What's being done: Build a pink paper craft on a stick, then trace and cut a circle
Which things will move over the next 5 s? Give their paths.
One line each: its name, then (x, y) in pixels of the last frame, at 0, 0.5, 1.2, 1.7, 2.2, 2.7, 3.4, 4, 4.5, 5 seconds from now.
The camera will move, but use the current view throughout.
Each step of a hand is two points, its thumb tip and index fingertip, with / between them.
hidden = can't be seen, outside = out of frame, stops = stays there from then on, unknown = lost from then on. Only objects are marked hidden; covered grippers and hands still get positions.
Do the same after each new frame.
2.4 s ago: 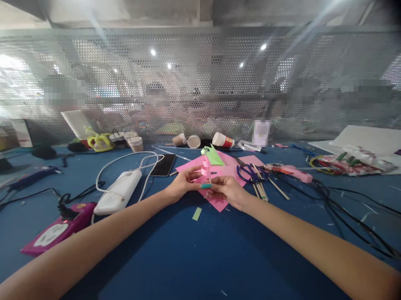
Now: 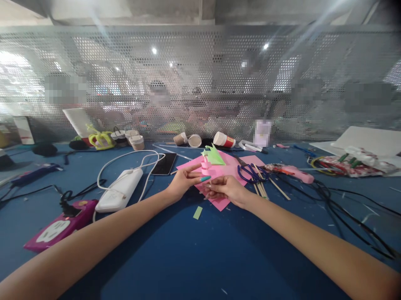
left hand: (206, 180)/(204, 165) (209, 183)/(206, 171) (209, 179)/(208, 177) (209, 180)/(208, 181) (209, 181)/(208, 180) (211, 181)/(208, 180) (209, 179)/(209, 177) (209, 180)/(207, 170) (210, 179)/(206, 172) (209, 178)/(209, 174)

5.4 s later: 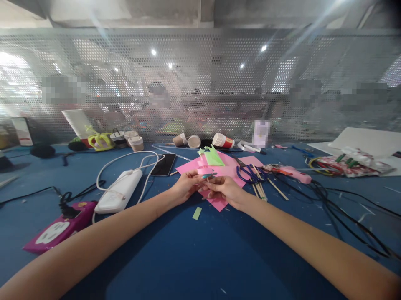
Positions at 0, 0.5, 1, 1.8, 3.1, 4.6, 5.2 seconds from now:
left hand: (207, 177)/(207, 174) (208, 177)/(206, 175) (207, 176)/(206, 174) (205, 174)/(205, 169) (204, 175)/(207, 175) (206, 178)/(204, 170) (196, 165)/(204, 167)

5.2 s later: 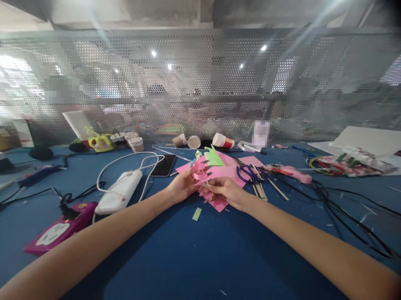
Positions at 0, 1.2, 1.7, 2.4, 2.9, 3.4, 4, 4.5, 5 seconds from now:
left hand: (195, 166)/(204, 167) (197, 171)/(200, 170) (190, 167)/(202, 166) (204, 178)/(203, 173) (204, 178)/(206, 168) (203, 178)/(206, 171) (206, 180)/(206, 168) stops

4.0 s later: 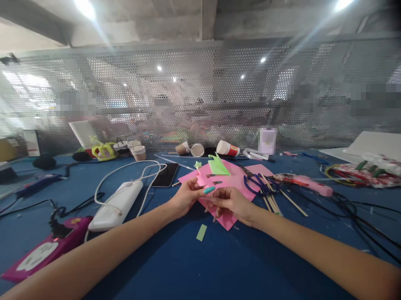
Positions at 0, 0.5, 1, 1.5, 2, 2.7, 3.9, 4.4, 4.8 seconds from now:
left hand: (212, 191)/(212, 178) (213, 193)/(213, 181) (214, 193)/(213, 180) (212, 195)/(214, 179) (213, 194)/(212, 177) (200, 176)/(208, 175) (202, 179)/(206, 177) stops

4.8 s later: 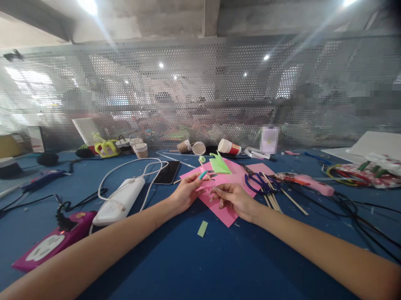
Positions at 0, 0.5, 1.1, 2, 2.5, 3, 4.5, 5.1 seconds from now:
left hand: (205, 177)/(208, 176) (204, 176)/(205, 174) (204, 178)/(204, 175) (206, 179)/(209, 176) (211, 184)/(210, 176) (210, 182)/(212, 176) (214, 189)/(213, 177) (213, 187)/(213, 177)
right hand: (213, 190)/(212, 192) (215, 188)/(214, 191) (218, 185)/(215, 188) (214, 188)/(214, 191) (207, 196)/(209, 201) (208, 197)/(209, 199) stops

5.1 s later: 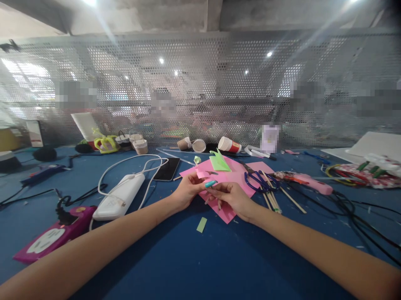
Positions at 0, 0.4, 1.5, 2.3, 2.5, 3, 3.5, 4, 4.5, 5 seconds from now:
left hand: (213, 184)/(213, 174) (214, 186)/(212, 172) (211, 182)/(208, 174) (215, 184)/(215, 177) (213, 182)/(215, 175) (211, 179)/(212, 175) (211, 178)/(211, 174) (212, 184)/(212, 175) (215, 186)/(214, 175) (216, 187)/(213, 183)
right hand: (208, 191)/(207, 194) (208, 194)/(208, 194) (212, 186)/(210, 187) (211, 188)/(211, 189) (210, 189)/(210, 192) (205, 193)/(210, 196) (207, 191)/(213, 193) (209, 189)/(210, 191) (205, 195)/(206, 194) (205, 196)/(214, 190)

